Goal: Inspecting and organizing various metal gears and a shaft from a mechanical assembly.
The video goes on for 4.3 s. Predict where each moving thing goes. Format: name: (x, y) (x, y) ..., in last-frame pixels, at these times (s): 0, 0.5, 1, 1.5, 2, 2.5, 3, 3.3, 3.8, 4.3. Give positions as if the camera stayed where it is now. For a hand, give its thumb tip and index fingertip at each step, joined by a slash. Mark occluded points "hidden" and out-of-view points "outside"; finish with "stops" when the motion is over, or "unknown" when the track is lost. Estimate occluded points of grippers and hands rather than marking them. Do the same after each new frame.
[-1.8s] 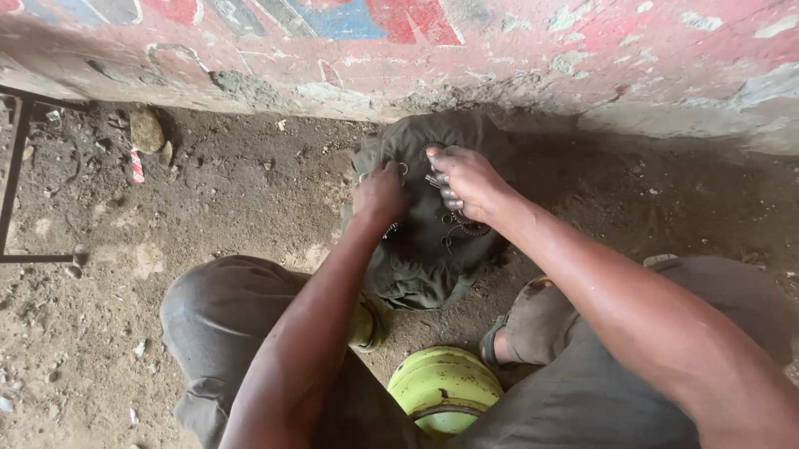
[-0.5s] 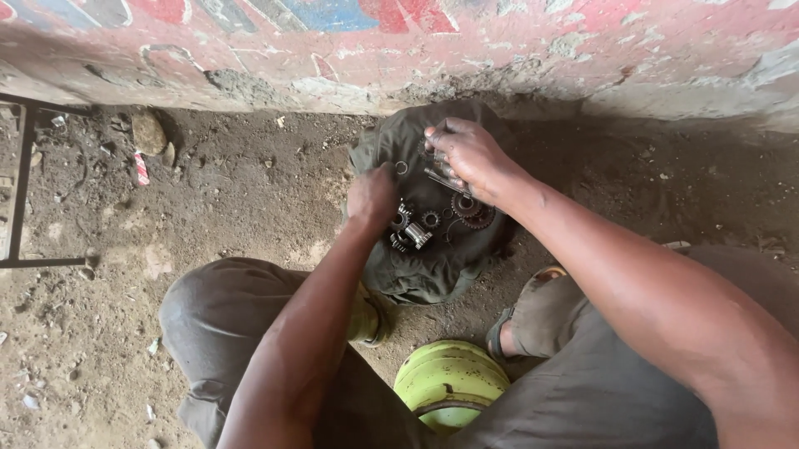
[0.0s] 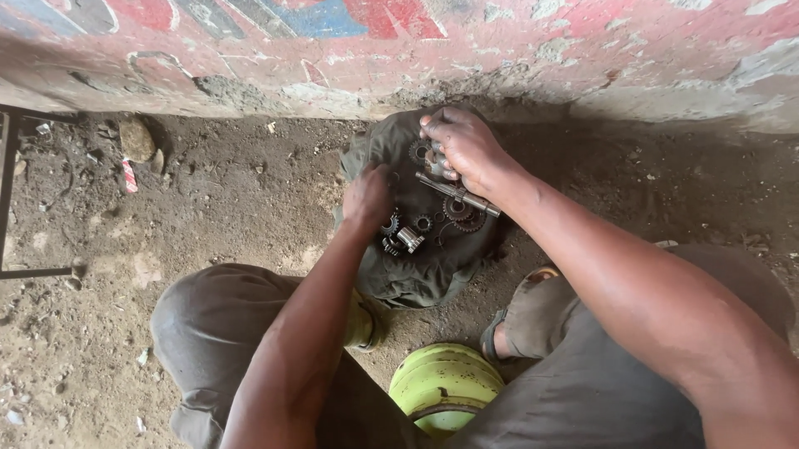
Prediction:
splined steel shaft: (458, 195) (458, 195) (456, 196) (455, 197) (453, 198) (455, 230) stops
shiny metal piston: (437, 162) (437, 162) (422, 174) hidden hidden hidden hidden hidden hidden hidden
left hand: (390, 189)/(394, 181) (385, 183)/(393, 174) (409, 139)/(409, 128) (416, 136)/(420, 123) (415, 128)/(423, 120) (410, 131)/(420, 131) (424, 138)/(433, 129) (430, 138)/(436, 131) (407, 99)/(418, 130) (419, 100)/(430, 128)
right hand: (421, 114)/(423, 130) (430, 122)/(431, 133) (421, 189)/(423, 180) (407, 183)/(415, 189) (446, 181)/(448, 180) (442, 188)/(445, 192) (447, 170)/(450, 178) (443, 172)/(444, 178) (441, 176)/(448, 172) (428, 174)/(437, 182)

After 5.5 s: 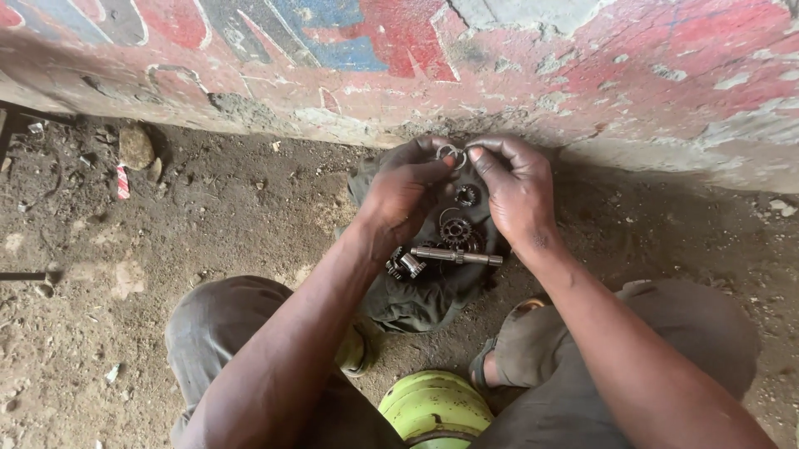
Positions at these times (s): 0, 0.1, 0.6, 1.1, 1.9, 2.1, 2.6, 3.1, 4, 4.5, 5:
splined steel shaft: (457, 256) (457, 256) (457, 256) (457, 256) (457, 256) (457, 256) (457, 256) (444, 251) (459, 168) (436, 213) (474, 144)
bunch of thin metal washers: (451, 156) (451, 159) (428, 150) (499, 166) (459, 188) (450, 193) hidden hidden hidden hidden hidden
left hand: (456, 161)/(452, 144) (457, 162)/(450, 145) (436, 156)/(429, 138) (436, 150)/(454, 146) (449, 168)/(464, 171) (439, 161)/(473, 168) (437, 154)/(453, 158) (409, 143)/(422, 138) (406, 168)/(403, 141) (410, 164)/(417, 141) (404, 153)/(410, 149)
right hand: (467, 151)/(461, 144) (468, 151)/(460, 145) (475, 146)/(466, 145) (507, 127)/(498, 128) (500, 126)/(491, 127) (504, 129)/(496, 128) (437, 169)/(425, 152) (451, 253)/(453, 242) (439, 180)/(449, 181) (437, 222)/(431, 209) (448, 152)/(447, 145)

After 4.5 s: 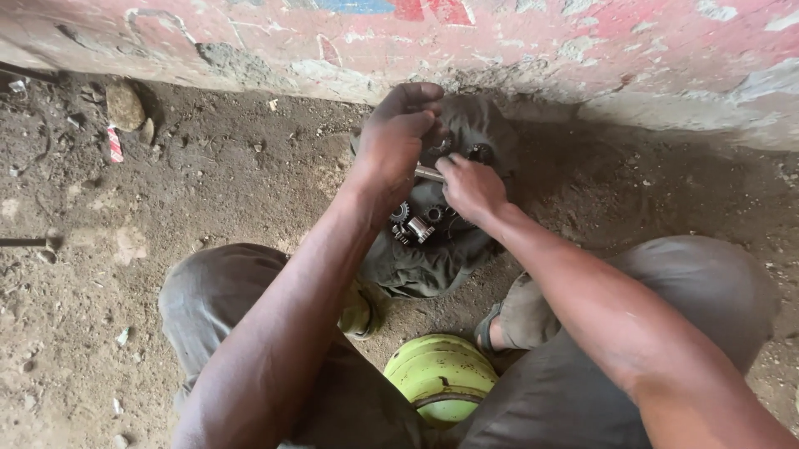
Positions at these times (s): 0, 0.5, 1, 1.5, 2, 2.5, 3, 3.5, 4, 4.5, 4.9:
splined steel shaft: (447, 177) (498, 98) (509, 97) (498, 105) (439, 134) (438, 160) (475, 166) (494, 142) (513, 133) (446, 133) (418, 142)
small metal ring: hidden hidden hidden hidden hidden hidden (504, 119) (510, 113) (519, 115) (485, 196) (468, 237)
left hand: (425, 120)/(433, 95) (418, 108)/(426, 104) (437, 116)/(443, 118) (498, 84)/(477, 81) (429, 88)/(443, 117) (426, 96)/(464, 119) (501, 122)/(502, 168) (506, 137)/(501, 148) (510, 155)/(498, 138) (431, 73)/(429, 88) (400, 63)/(425, 88)
right hand: (449, 187)/(442, 173) (468, 107)/(468, 99) (534, 50)/(479, 89) (495, 85)/(468, 93) (453, 182)/(447, 183) (456, 150)/(458, 138) (500, 137)/(487, 121) (511, 133)/(496, 115) (518, 136)/(505, 114) (469, 220)/(470, 218) (456, 152)/(456, 152)

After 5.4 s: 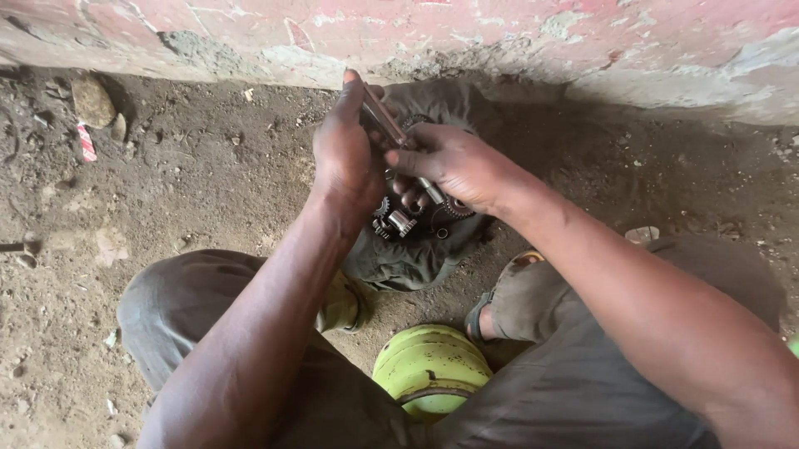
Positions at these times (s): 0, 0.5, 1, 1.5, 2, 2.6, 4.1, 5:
splined steel shaft: (399, 141) (448, 100) (461, 85) (461, 87) (429, 113) (432, 129) (439, 102) (425, 108)
bunch of thin metal washers: hidden (407, 107) (420, 123) (422, 125) hidden hidden hidden hidden
left hand: (347, 77)/(386, 97) (395, 115)/(403, 76) (415, 120)/(425, 76) (438, 107)/(429, 92) (367, 66)/(371, 54) (380, 57)/(391, 47) (434, 109)/(439, 74) (421, 87)/(420, 71)
right hand: (389, 160)/(392, 167) (418, 125)/(428, 115) (425, 116)/(437, 95) (417, 121)/(430, 101) (424, 135)/(421, 135) (421, 140)/(416, 148) (430, 130)/(420, 109) (424, 141)/(414, 123)

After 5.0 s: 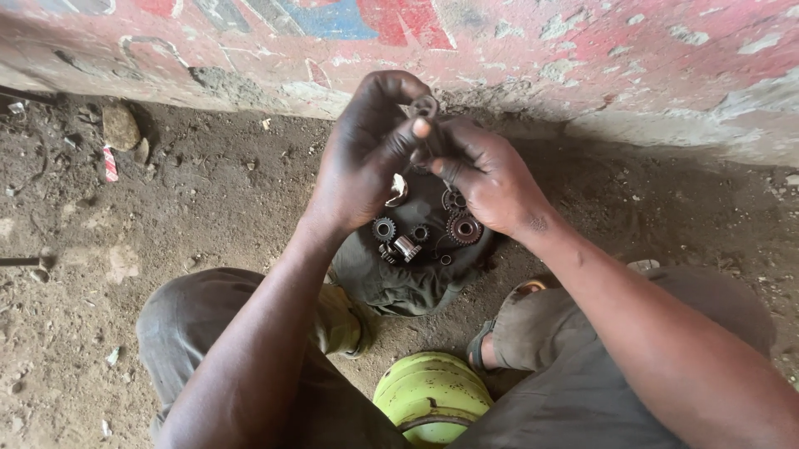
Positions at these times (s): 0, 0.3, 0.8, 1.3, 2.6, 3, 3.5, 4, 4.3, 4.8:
splined steel shaft: (431, 140) (452, 148) (462, 152) (491, 125) (472, 144) (498, 138) (496, 138) (497, 136) (467, 136) (458, 142)
bunch of thin metal washers: hidden (365, 124) (413, 162) (433, 160) (421, 165) (425, 172) (428, 180) (434, 182) (402, 149) (398, 141)
flat steel washer: hidden hidden hidden hidden hidden (456, 135) (448, 140) (451, 142) (421, 111) (418, 108)
left hand: (428, 123)/(427, 109) (355, 93)/(370, 66) (365, 97)/(435, 106) (433, 146)/(441, 119) (417, 140)/(423, 126) (429, 146)/(431, 133) (446, 146)/(449, 145) (456, 147)/(461, 145) (411, 115)/(412, 115) (411, 116)/(407, 119)
right hand: (429, 169)/(420, 153) (445, 154)/(439, 150) (426, 170)/(431, 140) (444, 136)/(445, 124) (439, 160)/(445, 147) (447, 139)/(462, 130) (442, 137)/(459, 135) (446, 124)/(461, 133) (457, 142)/(455, 135) (452, 152)/(447, 142)

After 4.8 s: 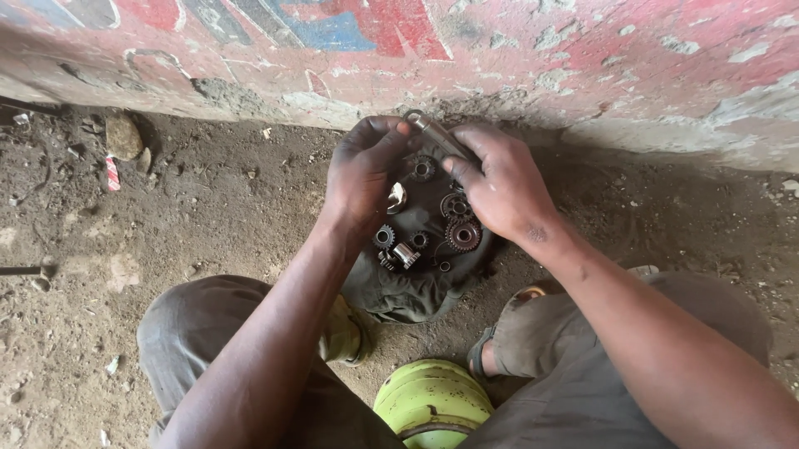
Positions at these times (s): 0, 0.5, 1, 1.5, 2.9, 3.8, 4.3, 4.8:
splined steel shaft: (453, 150) (455, 155) (453, 155) (449, 151) (424, 169) (497, 107) (441, 154) (470, 120)
bunch of thin metal washers: (395, 149) (391, 140) (391, 142) hidden hidden (418, 158) (413, 165) (425, 168)
flat steel washer: (413, 117) (419, 131) (423, 129) (439, 145) (425, 177) (494, 129) (457, 161) (478, 137)
left hand: (406, 125)/(403, 128) (427, 143)/(415, 125) (437, 141)/(431, 121) (458, 161)/(452, 131) (405, 108)/(390, 119) (357, 96)/(427, 120) (370, 103)/(434, 129) (371, 108)/(441, 129)
right hand: (447, 160)/(442, 150) (447, 163)/(438, 146) (446, 166)/(437, 151) (436, 172)/(438, 136) (433, 165)/(417, 168) (448, 157)/(474, 152) (422, 182)/(422, 145) (439, 144)/(448, 151)

